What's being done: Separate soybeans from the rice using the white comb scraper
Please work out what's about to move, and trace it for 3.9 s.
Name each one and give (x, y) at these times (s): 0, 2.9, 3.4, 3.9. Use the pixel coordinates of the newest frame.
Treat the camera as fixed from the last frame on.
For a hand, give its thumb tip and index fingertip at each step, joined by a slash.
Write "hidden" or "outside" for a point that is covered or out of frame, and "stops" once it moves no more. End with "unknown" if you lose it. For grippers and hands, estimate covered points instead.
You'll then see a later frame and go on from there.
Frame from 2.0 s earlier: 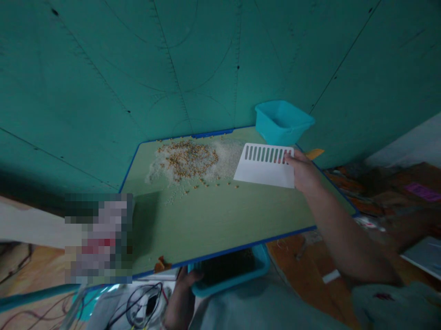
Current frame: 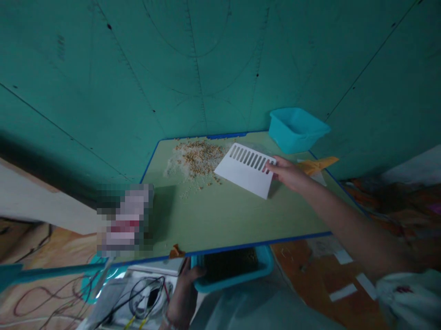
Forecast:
white comb scraper: (247, 171) (228, 222) (226, 225) (225, 227)
blue tub with dark contents: (232, 267) hidden (219, 266) hidden
right hand: (263, 164)/(265, 165) (242, 207)/(245, 205) (242, 219)/(240, 215) (245, 220)/(237, 215)

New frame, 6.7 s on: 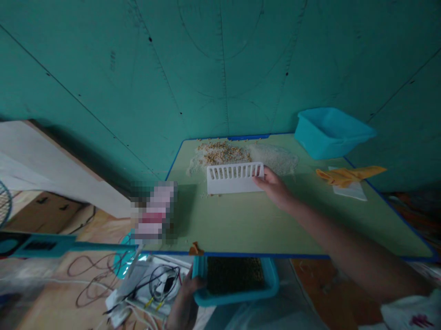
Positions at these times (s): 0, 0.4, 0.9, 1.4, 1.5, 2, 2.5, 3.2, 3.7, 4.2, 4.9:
white comb scraper: (236, 179) (232, 185) (237, 196) (246, 230) (246, 230) (258, 206) (281, 169) (281, 171) (281, 171) (276, 175) (259, 179)
blue tub with dark contents: (234, 278) (233, 273) (240, 271) (242, 274) (242, 274) (243, 273) stops
left hand: (204, 280)/(207, 260) (206, 276)/(208, 256) (210, 269)/(210, 249) (214, 270)/(215, 249) (213, 270)/(215, 250) (215, 273)/(214, 245) (211, 263)/(208, 251) (217, 267)/(217, 252) (215, 266)/(214, 251) (217, 266)/(217, 250) (212, 266)/(210, 254)
right hand: (252, 178)/(251, 175) (248, 185)/(248, 181) (254, 193)/(254, 189) (268, 225)/(265, 224) (268, 226)/(265, 225) (281, 203)/(278, 201) (299, 170)/(299, 170) (299, 172)/(301, 172) (299, 173)/(301, 173) (293, 176)/(295, 173) (275, 177)/(276, 175)

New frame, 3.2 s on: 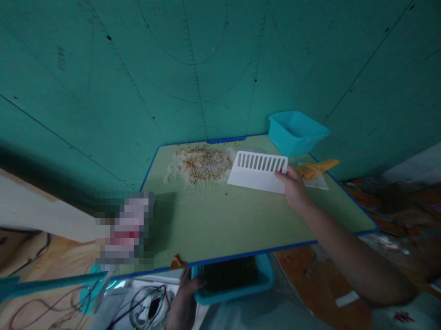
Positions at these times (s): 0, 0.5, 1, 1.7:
white comb scraper: (258, 171) (258, 172) (254, 176) (239, 181)
right hand: (274, 171)/(276, 171) (274, 172)/(276, 172) (269, 175)/(270, 173) (253, 178)/(254, 176)

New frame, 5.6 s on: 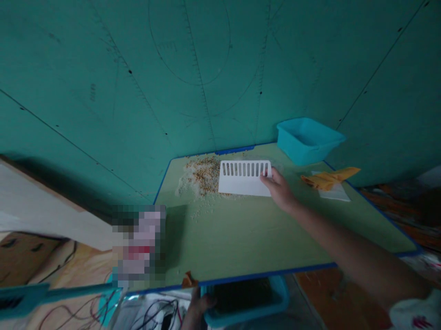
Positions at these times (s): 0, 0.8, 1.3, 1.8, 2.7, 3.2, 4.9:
white comb scraper: (245, 178) (240, 186) (233, 197) (230, 204) (228, 207) (229, 208) (244, 204)
small bunch of soybeans: (227, 196) (224, 207) (223, 220) (220, 232) (222, 233) (224, 235) (225, 238)
right hand: (261, 176)/(264, 178) (256, 183)/(257, 184) (249, 192)/(249, 192) (245, 198)/(246, 197) (244, 200)/(245, 199) (246, 201)/(246, 199) (261, 201)/(258, 195)

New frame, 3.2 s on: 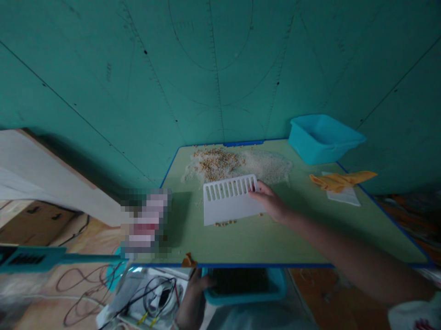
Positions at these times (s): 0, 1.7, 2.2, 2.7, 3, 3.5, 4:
white comb scraper: (232, 199) (248, 197) (251, 198) (252, 189) (302, 193) (292, 235) (280, 211)
blue tub with dark contents: (243, 283) hidden (245, 284) (251, 283) (253, 281) (260, 282) (257, 284)
right hand: (249, 194)/(250, 192) (265, 195)/(262, 189) (268, 198)/(269, 194) (274, 186)/(272, 184) (325, 186)/(318, 185) (320, 230)/(316, 236) (307, 211)/(301, 212)

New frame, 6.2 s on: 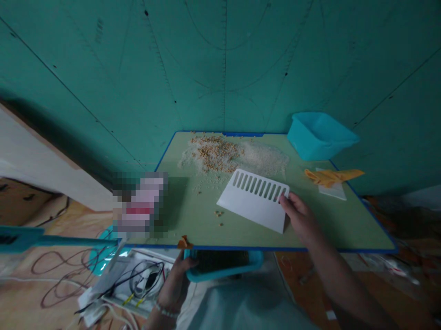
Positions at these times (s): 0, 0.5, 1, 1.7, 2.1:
white comb scraper: (255, 199) (245, 217) (245, 214) (223, 174) (223, 179)
blue tub with dark contents: (223, 262) (221, 265) (221, 265) (213, 268) hidden
small bunch of soybeans: (220, 214) (216, 243) hidden hidden hidden
left hand: (197, 259)/(198, 241) (195, 266)/(195, 249) (196, 264)/(195, 245) (185, 272)/(188, 250) unknown
right hand: (279, 196)/(277, 202) (267, 207)/(267, 214) (270, 205)/(267, 209) (243, 167)/(244, 173) (242, 172)/(243, 177)

